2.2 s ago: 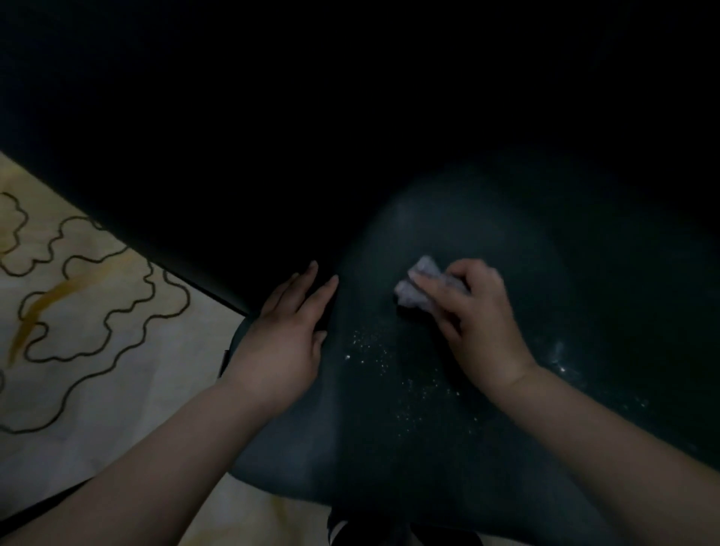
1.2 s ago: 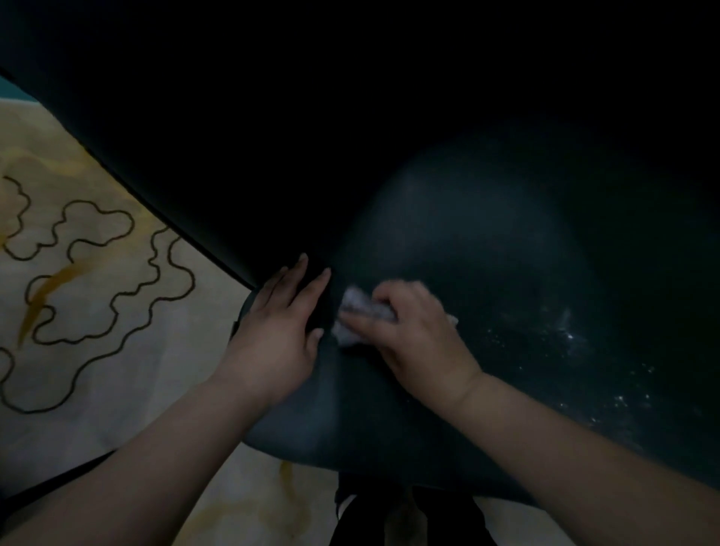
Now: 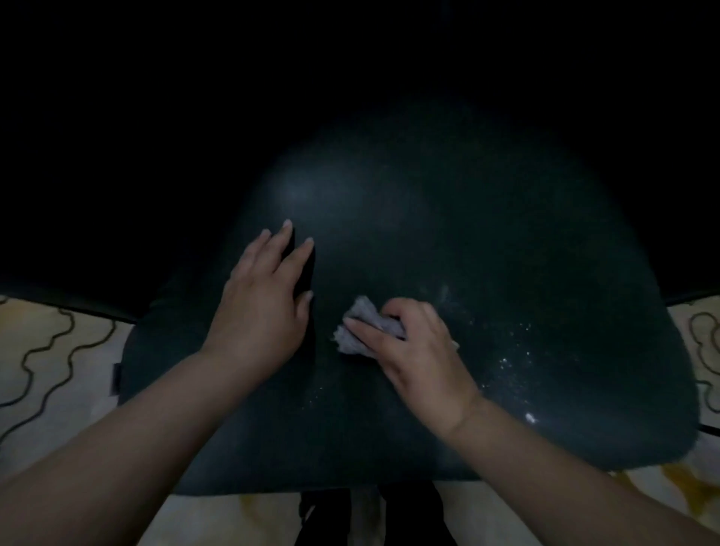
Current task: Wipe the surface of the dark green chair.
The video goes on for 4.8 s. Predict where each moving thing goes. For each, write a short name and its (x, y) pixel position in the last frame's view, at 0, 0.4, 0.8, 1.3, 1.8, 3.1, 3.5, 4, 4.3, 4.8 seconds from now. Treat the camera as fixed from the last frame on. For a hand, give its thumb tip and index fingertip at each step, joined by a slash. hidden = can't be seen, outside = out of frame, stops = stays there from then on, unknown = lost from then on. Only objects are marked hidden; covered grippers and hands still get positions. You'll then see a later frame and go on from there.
small grey cleaning cloth: (366, 328) (394, 320) (436, 313) (545, 326) (497, 342) (423, 358) (377, 358) (377, 312) (292, 402) (266, 358)
left hand: (308, 293)/(305, 237) (337, 280)/(341, 225) (363, 291)/(368, 236) (412, 308)/(412, 240) (410, 311)/(412, 248) (326, 331)/(337, 274) (290, 346)/(296, 286) (255, 368)/(255, 306) (245, 380)/(244, 317) (225, 381)/(226, 320)
right hand: (374, 345)/(353, 315) (399, 339)/(381, 309) (443, 329)/(427, 300) (537, 344)/(546, 306) (497, 360)/(494, 326) (423, 371)/(420, 338) (378, 376)/(371, 339) (372, 337)/(366, 299) (300, 414)/(279, 387) (275, 374)/(254, 349)

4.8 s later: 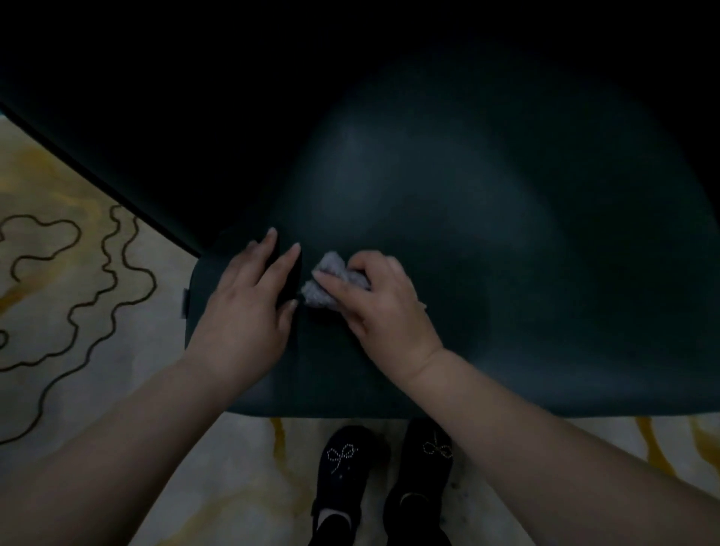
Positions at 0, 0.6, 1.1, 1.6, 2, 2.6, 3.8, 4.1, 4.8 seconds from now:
small grey cleaning cloth: (333, 281) (399, 192) (443, 108) (419, 242) (499, 159) hidden outside outside outside
left hand: (290, 306)/(292, 247) (329, 271)/(319, 214) (324, 266)/(313, 210) (308, 277)/(290, 223) (307, 259)/(272, 185) unknown
right hand: (341, 299)/(323, 271) (398, 211)/(393, 180) (443, 113)/(445, 88) (431, 260)/(406, 232) (495, 188)/(489, 138) unknown

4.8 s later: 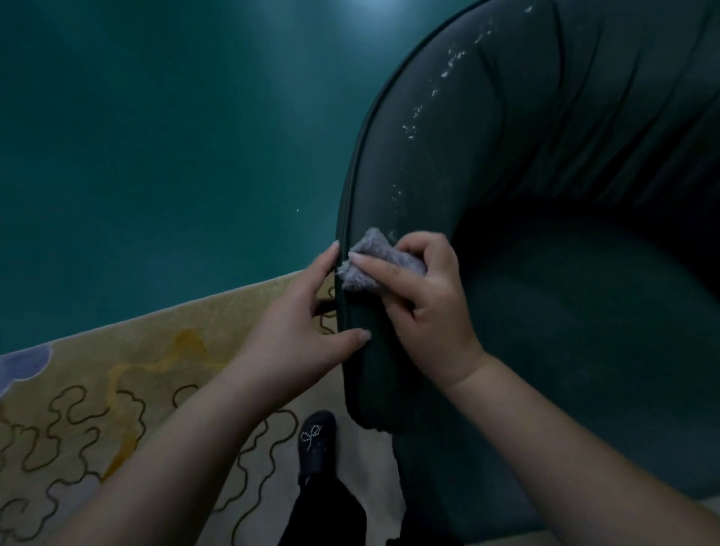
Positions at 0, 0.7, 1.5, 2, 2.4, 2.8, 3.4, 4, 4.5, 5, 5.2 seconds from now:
small grey cleaning cloth: (377, 262) (397, 222) (421, 168) (433, 126) (436, 106) (449, 86) (454, 69) (496, 74) (492, 42) (531, 30) (506, 42)
left hand: (369, 335)/(343, 235) (370, 253)/(360, 153) (370, 180)/(368, 116) (370, 160)/(379, 103) (379, 138)/(393, 83) (391, 109)/(417, 62) (407, 85)/(438, 39) (421, 73)/(462, 13) (448, 51)/(485, 2) (468, 19)/outside (473, 19)/outside
right hand: (379, 277)/(360, 251) (391, 240)/(387, 203) (420, 186)/(415, 149) (429, 149)/(425, 107) (428, 128)/(428, 89) (437, 107)/(438, 66) (437, 88)/(456, 44) (475, 90)/(493, 49) (478, 60)/(492, 16) (515, 49)/(542, 8) (487, 57)/(509, 19)

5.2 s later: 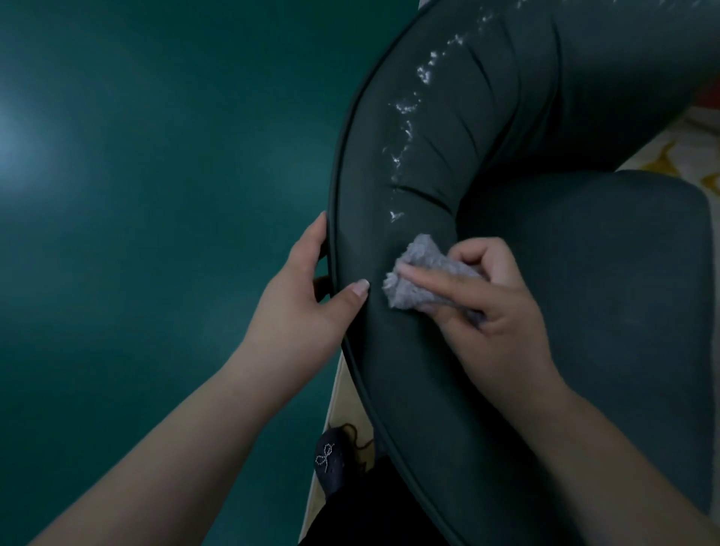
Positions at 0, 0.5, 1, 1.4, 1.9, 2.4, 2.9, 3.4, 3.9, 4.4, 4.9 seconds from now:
small grey cleaning cloth: (426, 276) (402, 197) (409, 162) (418, 133) (418, 150) (432, 151) (409, 130) (419, 83) (445, 59) (438, 63) (452, 36)
left hand: (362, 286)/(335, 209) (368, 240)/(334, 171) (371, 211)/(343, 152) (370, 196)/(351, 134) (366, 204)/(358, 133) (379, 193)/(342, 107) (383, 182)/(363, 85) (381, 154)/(375, 63) (397, 112)/(398, 31) (413, 66)/outside (411, 64)/outside
right hand: (417, 298)/(406, 258) (401, 217)/(389, 175) (408, 186)/(402, 142) (412, 155)/(410, 112) (414, 169)/(412, 123) (419, 172)/(425, 124) (401, 152)/(399, 108) (413, 105)/(413, 58) (436, 82)/(439, 36) (431, 74)/(430, 38) (445, 47)/(455, 12)

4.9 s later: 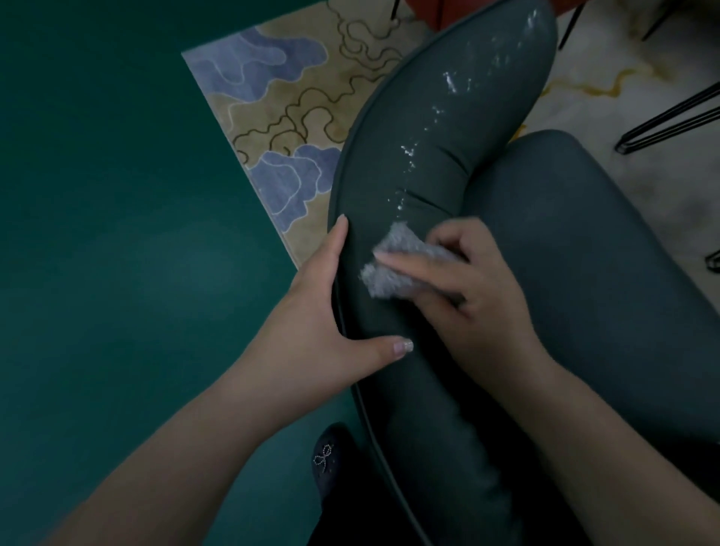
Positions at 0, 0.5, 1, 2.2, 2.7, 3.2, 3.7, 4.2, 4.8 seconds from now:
small grey cleaning cloth: (404, 263) (410, 211) (455, 240) (410, 169) (424, 119) (441, 135) (426, 116) (466, 83) (466, 71)
left hand: (410, 352)/(349, 206) (408, 306)/(349, 175) (391, 265)/(352, 161) (391, 239)/(356, 142) (412, 219)/(374, 113) (399, 193)/(382, 93) (395, 149)/(403, 58) (418, 115)/(426, 38) (439, 87)/(461, 7)
right hand: (403, 276)/(388, 239) (408, 227)/(395, 192) (460, 264)/(439, 223) (409, 179)/(398, 145) (423, 135)/(419, 100) (428, 156)/(434, 114) (415, 133)/(416, 99) (451, 104)/(468, 60) (453, 85)/(463, 52)

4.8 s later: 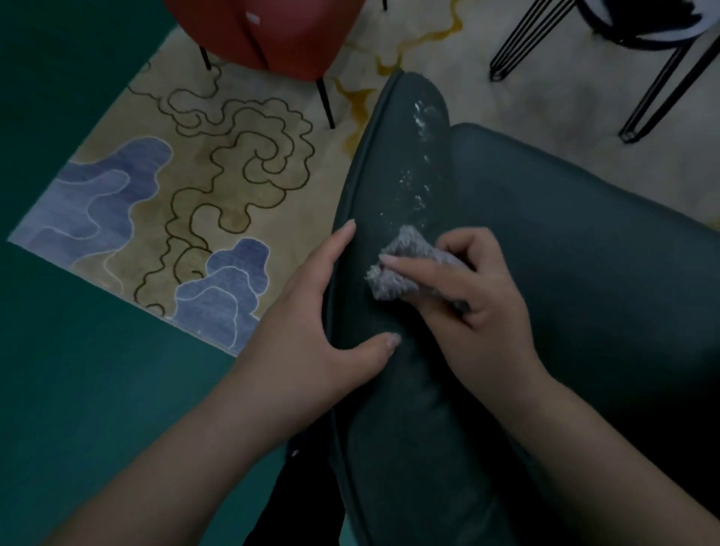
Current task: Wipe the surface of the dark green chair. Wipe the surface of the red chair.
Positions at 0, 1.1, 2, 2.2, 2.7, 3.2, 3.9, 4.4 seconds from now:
small grey cleaning cloth: (408, 266) (400, 198) (432, 116) (444, 110) (433, 110) (438, 91) (465, 154) (468, 194)
left hand: (408, 345)/(363, 213) (403, 255)/(383, 110) (438, 182)/(402, 58) (435, 184)/(399, 61) (434, 183)/(407, 58) (435, 178)/(409, 57) (430, 183)/(403, 65) (431, 183)/(394, 74)
right hand: (403, 285)/(393, 248) (397, 206)/(383, 184) (420, 131)/(422, 96) (432, 132)/(438, 89) (423, 124)/(421, 91) (428, 107)/(431, 68) (456, 164)/(466, 136) (464, 204)/(467, 182)

